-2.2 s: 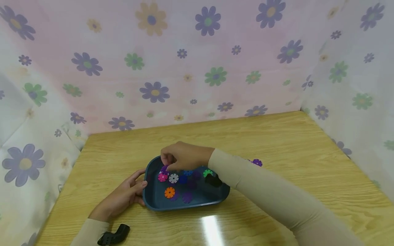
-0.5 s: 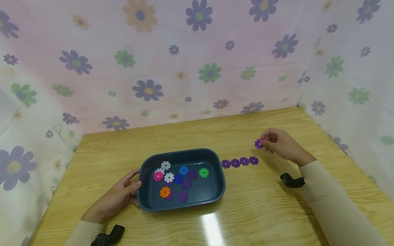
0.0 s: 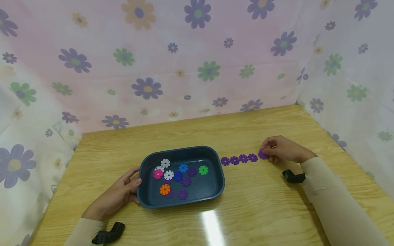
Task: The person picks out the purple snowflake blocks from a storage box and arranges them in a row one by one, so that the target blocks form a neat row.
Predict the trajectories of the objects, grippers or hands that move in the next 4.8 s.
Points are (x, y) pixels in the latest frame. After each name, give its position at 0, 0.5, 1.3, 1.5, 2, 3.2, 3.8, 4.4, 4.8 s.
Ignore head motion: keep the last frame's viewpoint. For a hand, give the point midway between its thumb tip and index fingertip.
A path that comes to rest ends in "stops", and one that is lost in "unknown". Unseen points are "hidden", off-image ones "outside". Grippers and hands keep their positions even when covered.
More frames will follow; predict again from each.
right hand: (266, 152) (266, 153) (256, 142) (242, 141) (194, 156) (168, 182) (169, 180) (172, 180) (174, 176)

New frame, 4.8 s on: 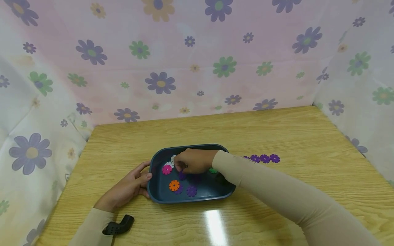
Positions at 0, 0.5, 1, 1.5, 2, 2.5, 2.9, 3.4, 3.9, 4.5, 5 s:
purple snowflake block: (182, 174) (190, 161) (229, 148) (256, 147) (276, 138) (284, 145) (286, 154) stops
right hand: (184, 173) (194, 159) (236, 147) (265, 146) (283, 138) (290, 143) (291, 151) (290, 153) (289, 154) (289, 153) (255, 140)

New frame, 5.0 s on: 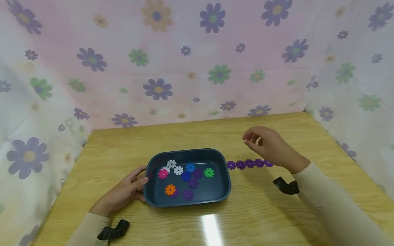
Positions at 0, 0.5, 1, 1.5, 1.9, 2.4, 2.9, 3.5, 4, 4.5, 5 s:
purple snowflake block: (175, 193) (175, 193) (175, 193) (172, 191) (169, 189) (167, 186) (166, 186) (168, 184) (174, 178) (200, 150) (237, 142)
orange snowflake block: (171, 190) (171, 190) (172, 189) (166, 184) (167, 180) stops
right hand: (248, 144) (178, 178) (177, 196) (176, 192) (172, 190) (169, 187) (166, 187) (168, 186) (176, 184) (199, 153) (237, 145)

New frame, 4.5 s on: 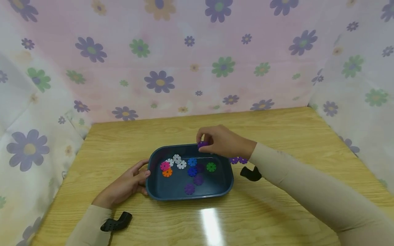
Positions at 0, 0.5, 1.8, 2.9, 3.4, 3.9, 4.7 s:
purple snowflake block: (203, 145) (241, 138) (291, 140) (292, 153) stops
right hand: (202, 149) (241, 140) (294, 138) (294, 151) (293, 152) (290, 144) (205, 159)

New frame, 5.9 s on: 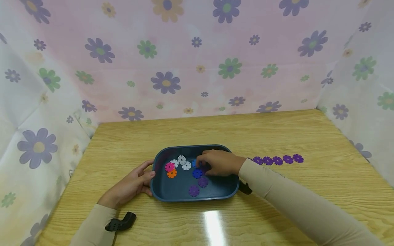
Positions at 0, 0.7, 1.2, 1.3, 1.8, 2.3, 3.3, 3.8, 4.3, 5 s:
purple snowflake block: (204, 169) (204, 168) (204, 169) (204, 169) (203, 172) (202, 168) (300, 138) (311, 155) stops
right hand: (204, 173) (206, 173) (206, 172) (206, 172) (207, 174) (205, 169) (304, 138) (315, 154) (311, 155) (240, 151)

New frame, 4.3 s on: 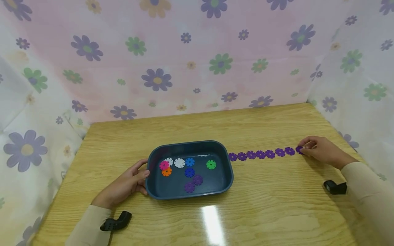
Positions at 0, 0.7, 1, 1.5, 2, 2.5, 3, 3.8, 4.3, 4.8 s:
purple snowflake block: (190, 187) (190, 187) (190, 187) (190, 187) (189, 188) (186, 185) (186, 181) (238, 124) (276, 122) (305, 133)
right hand: (303, 148) (232, 147) (199, 166) (189, 184) (190, 187) (189, 186) (189, 178) (242, 120) (281, 120) (311, 131)

